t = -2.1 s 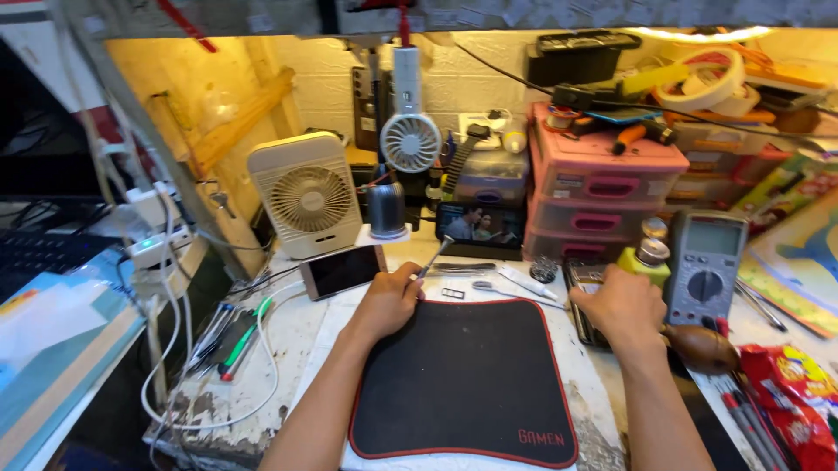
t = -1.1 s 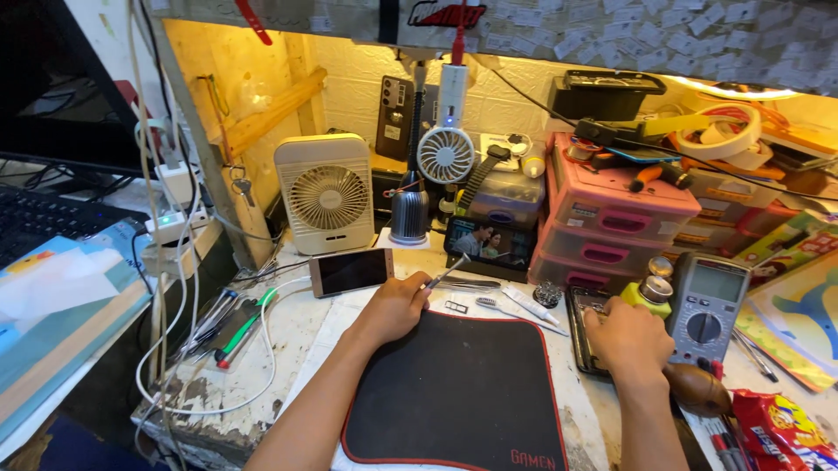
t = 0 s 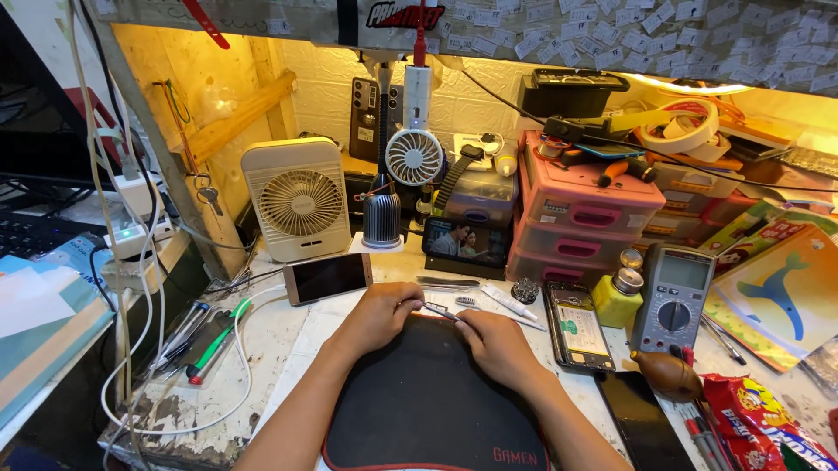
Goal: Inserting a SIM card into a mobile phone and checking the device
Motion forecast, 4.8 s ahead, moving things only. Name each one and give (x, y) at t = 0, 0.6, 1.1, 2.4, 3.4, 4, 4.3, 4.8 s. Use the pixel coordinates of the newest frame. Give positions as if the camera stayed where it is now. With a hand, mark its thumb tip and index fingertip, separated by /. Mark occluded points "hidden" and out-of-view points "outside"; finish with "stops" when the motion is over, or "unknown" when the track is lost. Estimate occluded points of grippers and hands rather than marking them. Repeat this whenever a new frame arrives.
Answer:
blue smartphone with black screen: hidden (381, 166) (381, 166) (381, 175) (399, 130) (479, 257) (414, 280) (426, 284)
left hand: (419, 303)/(420, 307) (409, 307)/(410, 314) (411, 307)/(411, 312) (417, 303)/(412, 303) (413, 295)/(403, 302) (453, 306)/(467, 326) (415, 267)/(438, 275) (403, 263)/(438, 279)
right hand: (459, 325)/(463, 334) (456, 336)/(454, 332) (455, 334)/(455, 331) (413, 200)/(412, 151) (462, 122)/(437, 96) (513, 236)/(516, 231) (452, 319)/(445, 307) (444, 339)/(440, 312)

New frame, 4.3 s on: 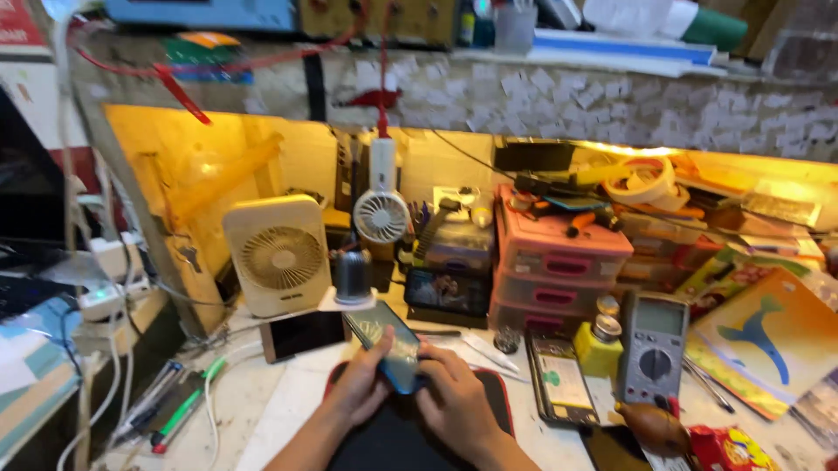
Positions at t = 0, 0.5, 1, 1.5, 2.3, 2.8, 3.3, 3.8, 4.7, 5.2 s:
blue smartphone with black screen: (385, 345) (400, 348) (409, 349) (406, 350) (403, 354) (399, 347) (400, 349) (399, 348) (393, 356) (399, 346)
left hand: (389, 329)/(414, 336) (378, 325)/(414, 340) (407, 344)/(397, 315) (406, 343)/(394, 315) (398, 335)/(387, 313) (401, 334)/(385, 313) stops
right hand: (426, 385)/(418, 373) (420, 405)/(416, 376) (418, 404)/(414, 371) (416, 404)/(413, 370) (410, 418)/(409, 365) (436, 380)/(432, 358) (499, 336)/(495, 328) (504, 341)/(503, 332) (492, 318)/(494, 323) (484, 320)/(484, 319)

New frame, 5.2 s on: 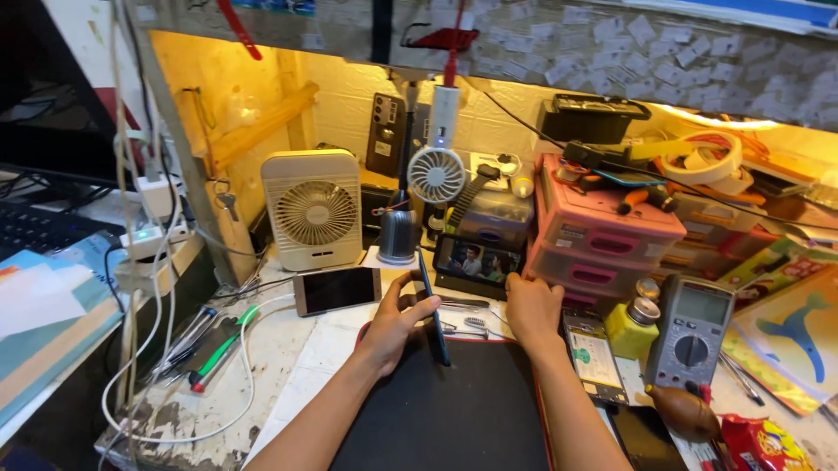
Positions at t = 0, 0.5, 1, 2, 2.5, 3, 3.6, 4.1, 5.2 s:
blue smartphone with black screen: (433, 309) (432, 310) (431, 313) (424, 315) (420, 314) (417, 311) stops
left hand: (441, 298)/(422, 273) (440, 297)/(422, 273) (436, 294)/(417, 272) (430, 291)/(412, 276) (428, 287)/(408, 278) (412, 277)/(398, 282) (407, 274)/(395, 285) (412, 275)/(395, 278) (418, 281)/(387, 271)
right hand: (511, 292)/(511, 292) (514, 298)/(514, 291) (512, 284)/(515, 281) (446, 326)/(450, 326) (447, 328)/(451, 328) stops

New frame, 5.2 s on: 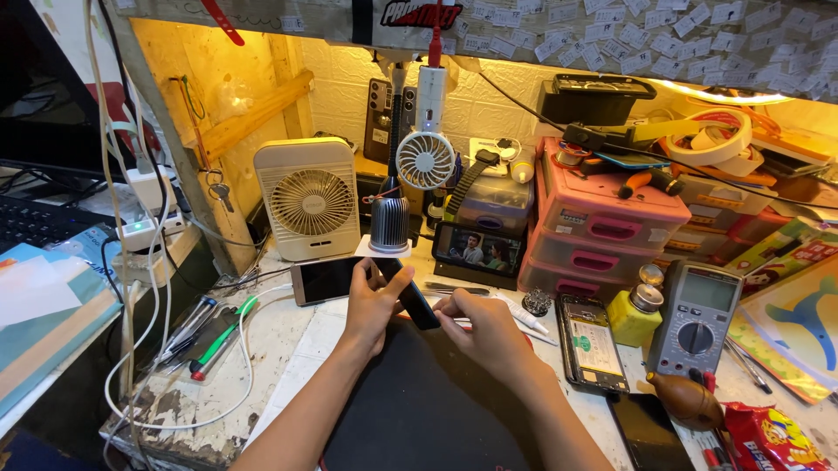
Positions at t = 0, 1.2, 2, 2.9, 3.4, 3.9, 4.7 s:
left hand: (413, 266)/(384, 257) (402, 259)/(383, 262) (409, 261)/(381, 254) (414, 269)/(383, 253) (402, 259)/(382, 259) (397, 257)/(389, 259) (416, 273)/(389, 251)

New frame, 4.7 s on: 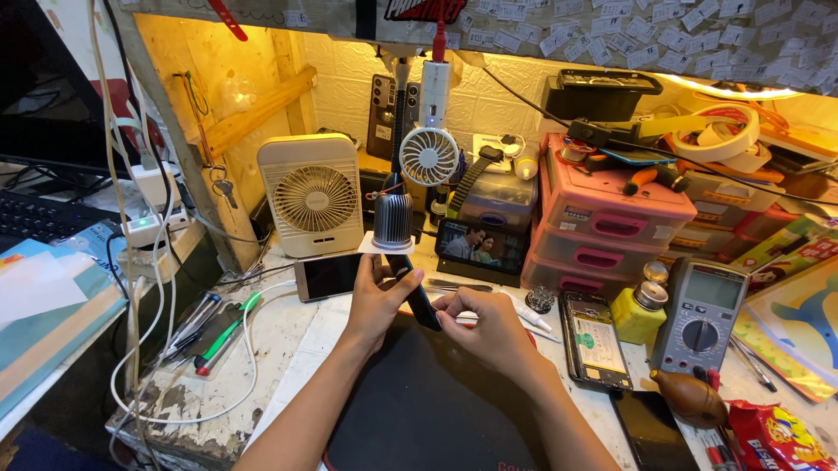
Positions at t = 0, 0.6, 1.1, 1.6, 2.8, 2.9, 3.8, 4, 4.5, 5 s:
right hand: (439, 316)/(448, 322) (440, 318)/(451, 323) (440, 319)/(451, 324) (441, 320)/(451, 323) (440, 319)/(451, 324) (439, 318)/(451, 324) (467, 290)/(476, 292) (510, 277)/(519, 281) stops

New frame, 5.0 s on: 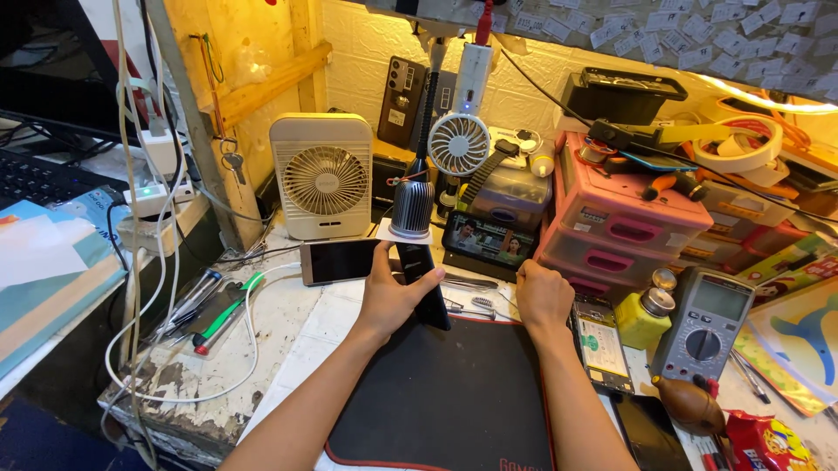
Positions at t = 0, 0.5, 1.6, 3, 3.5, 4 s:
blue smartphone with black screen: (423, 285) (424, 286) (414, 274) (414, 274) (385, 267) (386, 267)
small SIM card tray: hidden hidden hidden hidden (432, 311) (464, 291)
left hand: (440, 271)/(397, 239) (440, 270)/(397, 240) (438, 278)/(398, 249) (436, 291)/(397, 248) (414, 272)/(369, 227) (415, 272)/(369, 225)
right hand: (520, 275)/(522, 277) (519, 276)/(522, 277) (435, 340)/(430, 343) (429, 329)/(430, 330) (433, 326)/(432, 327) (474, 300)/(471, 299)

